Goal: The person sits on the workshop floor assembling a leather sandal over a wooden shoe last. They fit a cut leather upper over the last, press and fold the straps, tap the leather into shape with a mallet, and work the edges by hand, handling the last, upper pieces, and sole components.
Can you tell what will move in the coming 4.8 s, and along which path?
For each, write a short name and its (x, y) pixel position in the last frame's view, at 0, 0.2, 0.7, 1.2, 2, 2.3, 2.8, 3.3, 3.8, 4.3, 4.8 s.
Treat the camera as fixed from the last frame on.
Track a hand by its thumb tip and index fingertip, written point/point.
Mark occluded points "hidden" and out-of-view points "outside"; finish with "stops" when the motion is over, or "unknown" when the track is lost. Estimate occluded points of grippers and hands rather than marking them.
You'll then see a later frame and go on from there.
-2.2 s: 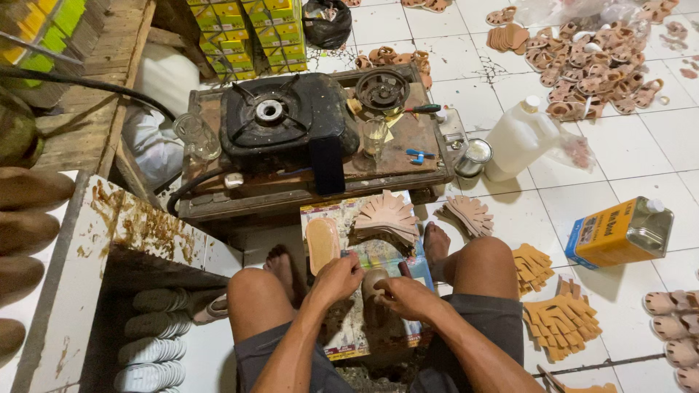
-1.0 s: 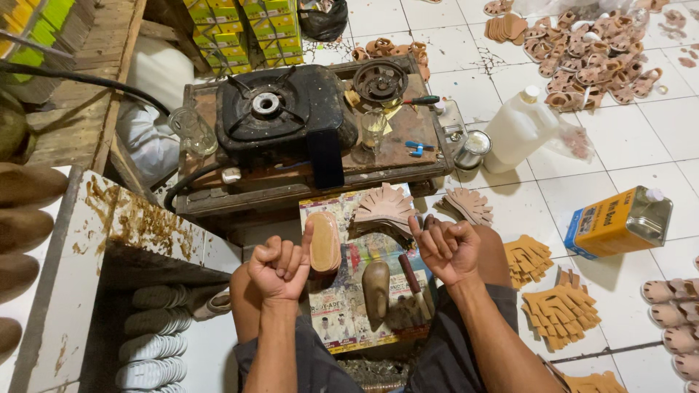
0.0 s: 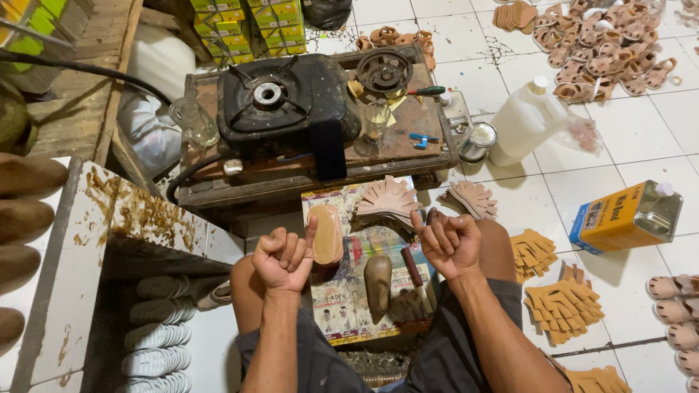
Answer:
wooden shoe last: (378, 285) (378, 285) (378, 285) (372, 273) (378, 261) (382, 267) (369, 260) (382, 297) (383, 278) (381, 288) (381, 288)
tan insole: (325, 233) (325, 233) (324, 230) (318, 224) (352, 232) (352, 232) (345, 222) hidden hidden hidden hidden
left hand: (277, 237)/(275, 254) (278, 234)/(276, 252) (337, 217)/(291, 191) (326, 223)/(319, 220) (402, 293)/(345, 241) (403, 305)/(346, 232) (390, 300)/(336, 229) (398, 331)/(377, 271) (392, 289)/(382, 260) outside/(383, 387) outside/(388, 381)
right hand: (453, 216)/(461, 244) (454, 217)/(462, 246) (381, 257)/(382, 240) (366, 292)/(379, 245) (394, 305)/(402, 260) (397, 309)/(418, 271) (390, 298)/(407, 262) (403, 330)/(401, 324) (397, 351)/(399, 345) outside (387, 388)/(383, 378)

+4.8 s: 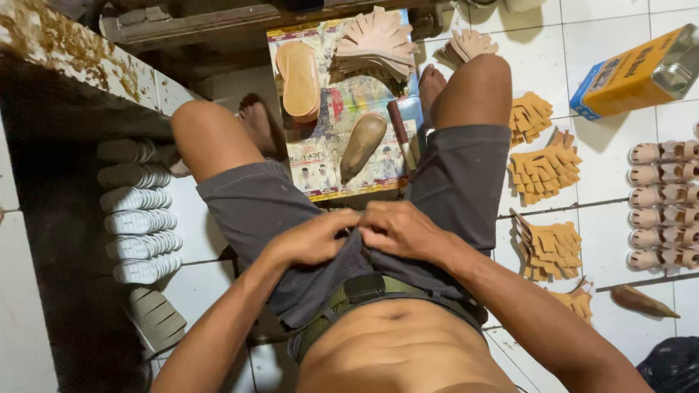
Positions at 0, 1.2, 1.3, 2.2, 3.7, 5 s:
wooden shoe last: (363, 146) (363, 146) (363, 146) (365, 142) (372, 102) (372, 103)
left hand: (355, 243)/(367, 231) (360, 223)/(363, 215) (361, 225)/(364, 216) (361, 145)/(351, 125) (396, 142)/(335, 45) (390, 131)/(363, 83)
right hand: (365, 235)/(361, 227) (374, 251)/(377, 247) (379, 258)/(382, 255) (374, 263)/(375, 254) (391, 156)/(416, 113) (370, 37)/(371, 36)

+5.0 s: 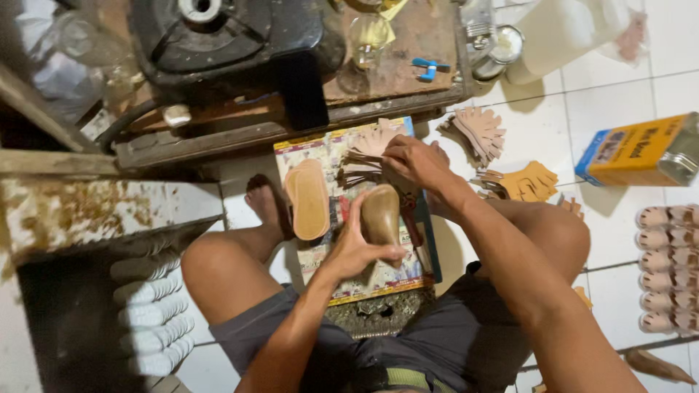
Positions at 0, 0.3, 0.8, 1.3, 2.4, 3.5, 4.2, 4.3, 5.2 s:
wooden shoe last: (381, 221) (388, 177) (388, 186) (371, 192) (382, 287) (335, 276) (379, 388) (379, 371) (369, 352)
fan-shaped leather upper: (375, 144) (389, 134) (386, 138) (448, 173) (448, 228) (453, 204) (362, 315) (364, 305) (368, 258)
left hand: (400, 258)/(371, 193) (414, 198)/(381, 142) (412, 215)/(384, 155) (400, 227)/(347, 150) (408, 376)/(343, 222) (352, 311)/(307, 219) outside/(378, 312) (392, 369)/(376, 281) (380, 377)/(348, 264)
right hand: (377, 158)/(377, 152) (391, 139)/(390, 139) (386, 143)/(387, 142) (462, 206)/(450, 185) (396, 294)/(427, 270) (458, 246)/(468, 218) (378, 347)/(392, 245) (381, 341)/(378, 251) (392, 286)/(396, 238)

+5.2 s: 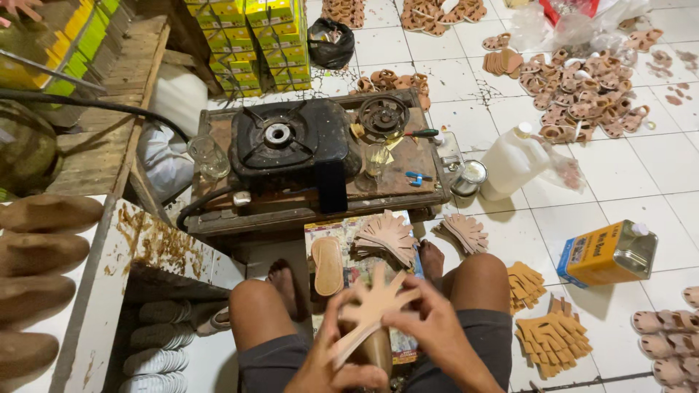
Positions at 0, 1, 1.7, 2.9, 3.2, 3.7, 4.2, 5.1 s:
wooden shoe last: (372, 345) (387, 279) (391, 288) (383, 373) (385, 392) outside outside outside
fan-shaped leather upper: (374, 306) (429, 268) (432, 273) (374, 337) (377, 351) outside outside outside
left hand: (381, 373)/(358, 288) (411, 328)/(364, 242) (414, 338)/(366, 246) outside/(392, 329) outside/(388, 339) outside/(408, 392) outside outside
right hand: (392, 320)/(396, 283) (405, 317)/(427, 284) (409, 324)/(430, 291) (388, 348)/(406, 311) (390, 357)/(388, 344) outside outside outside

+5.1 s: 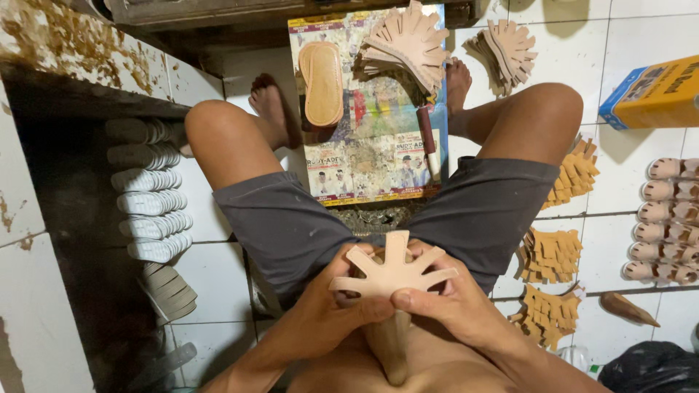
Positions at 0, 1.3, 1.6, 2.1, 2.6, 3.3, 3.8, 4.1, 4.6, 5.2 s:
wooden shoe last: (390, 333) (388, 334) (377, 348) (369, 350) (358, 357) (363, 362) (388, 351) (393, 359) (416, 352) (381, 297)
tan insole: hidden hidden hidden (352, 271) (335, 279) (337, 293) hidden hidden hidden hidden
fan-shaped leather upper: (391, 277) (386, 282) (364, 298) (344, 300) (336, 309) (329, 328) (388, 289) (400, 294) (445, 301) (389, 237)
left hand: (388, 306)/(379, 257) (381, 309)/(376, 262) (359, 322)/(351, 278) (340, 324)/(332, 271) (322, 330)/(321, 279) (317, 341)/(317, 283) (382, 319)/(375, 268) (389, 338)/(400, 279) (390, 303)/(390, 302) (348, 249)/(352, 237)
right hand: (399, 295)/(396, 264) (400, 299)/(391, 253) (389, 314)/(382, 286) (391, 299)/(389, 307) (379, 304)/(374, 302) (363, 318)/(364, 310) (404, 320)/(385, 253) (407, 318)/(385, 274) (462, 320)/(438, 273) (398, 256)/(389, 217)

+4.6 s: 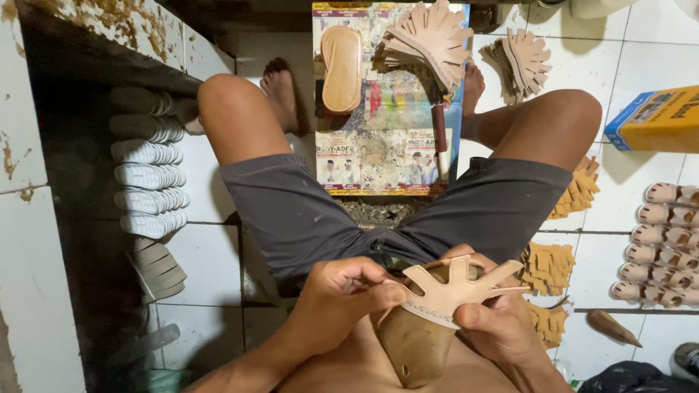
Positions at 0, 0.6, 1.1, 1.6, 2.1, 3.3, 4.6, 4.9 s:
wooden shoe last: (417, 344) (384, 287) (375, 279) (388, 272) (402, 318) (411, 341) (400, 336) (396, 340)
fan-shaped leather upper: (450, 295) (398, 228) (384, 224) (400, 217) (420, 264) (421, 293) (407, 298) (402, 303)
left hand: (395, 292)/(394, 292) (353, 238)/(358, 225) (345, 234)/(357, 221) (354, 228)/(365, 222) (374, 268)/(380, 266) (390, 309)/(395, 236) (400, 315)/(395, 258) (390, 319)/(393, 273)
right hand: (467, 314)/(444, 268) (410, 245)/(401, 207) (393, 241)/(388, 207) (414, 231)/(400, 192) (448, 274)/(417, 234) (428, 319)/(423, 232) (407, 260)/(414, 262) (416, 259)/(409, 250)

